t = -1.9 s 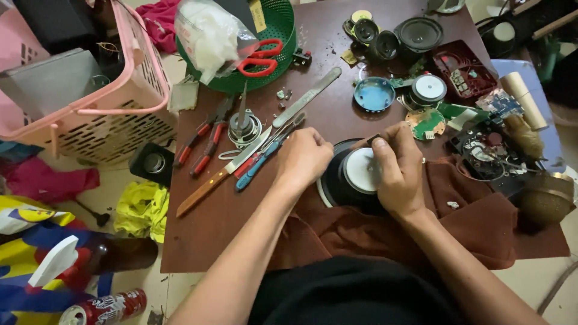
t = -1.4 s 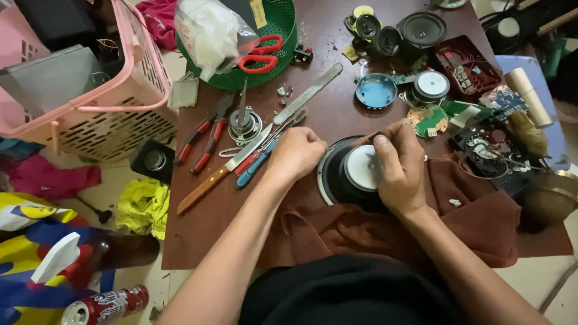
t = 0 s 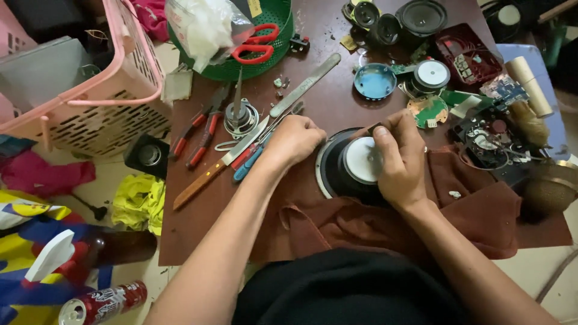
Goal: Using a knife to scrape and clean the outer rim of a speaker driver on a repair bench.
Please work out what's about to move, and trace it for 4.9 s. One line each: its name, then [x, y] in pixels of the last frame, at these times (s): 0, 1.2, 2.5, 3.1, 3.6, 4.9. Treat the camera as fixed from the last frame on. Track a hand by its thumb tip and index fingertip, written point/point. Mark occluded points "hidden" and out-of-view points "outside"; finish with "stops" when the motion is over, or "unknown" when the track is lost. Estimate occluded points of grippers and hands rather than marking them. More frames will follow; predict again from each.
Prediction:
left hand: [325, 137]/[322, 142] [324, 138]/[321, 143] [315, 147]/[315, 151] [320, 161]/[315, 159] [314, 156]/[307, 158] [316, 153]/[312, 158]
right hand: [386, 127]/[384, 132] [378, 126]/[377, 133] [366, 116]/[366, 121] [387, 133]/[387, 136] [382, 120]/[382, 124] [381, 118]/[381, 123]

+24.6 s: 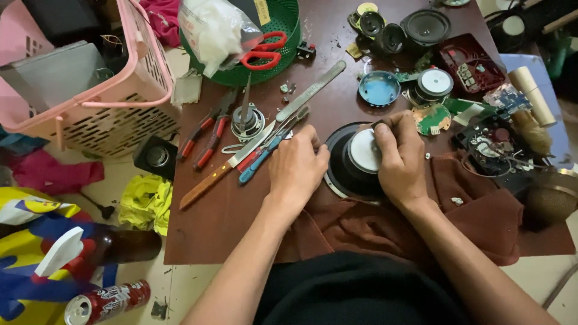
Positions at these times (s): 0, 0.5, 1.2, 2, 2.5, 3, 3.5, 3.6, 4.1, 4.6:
left hand: [324, 148]/[318, 152] [325, 147]/[320, 150] [329, 143]/[324, 144] [321, 161]/[315, 165] [321, 160]/[318, 163] [322, 161]/[317, 163] [325, 158]/[320, 162] [323, 159]/[318, 163] [321, 160]/[318, 163] [325, 154]/[320, 157]

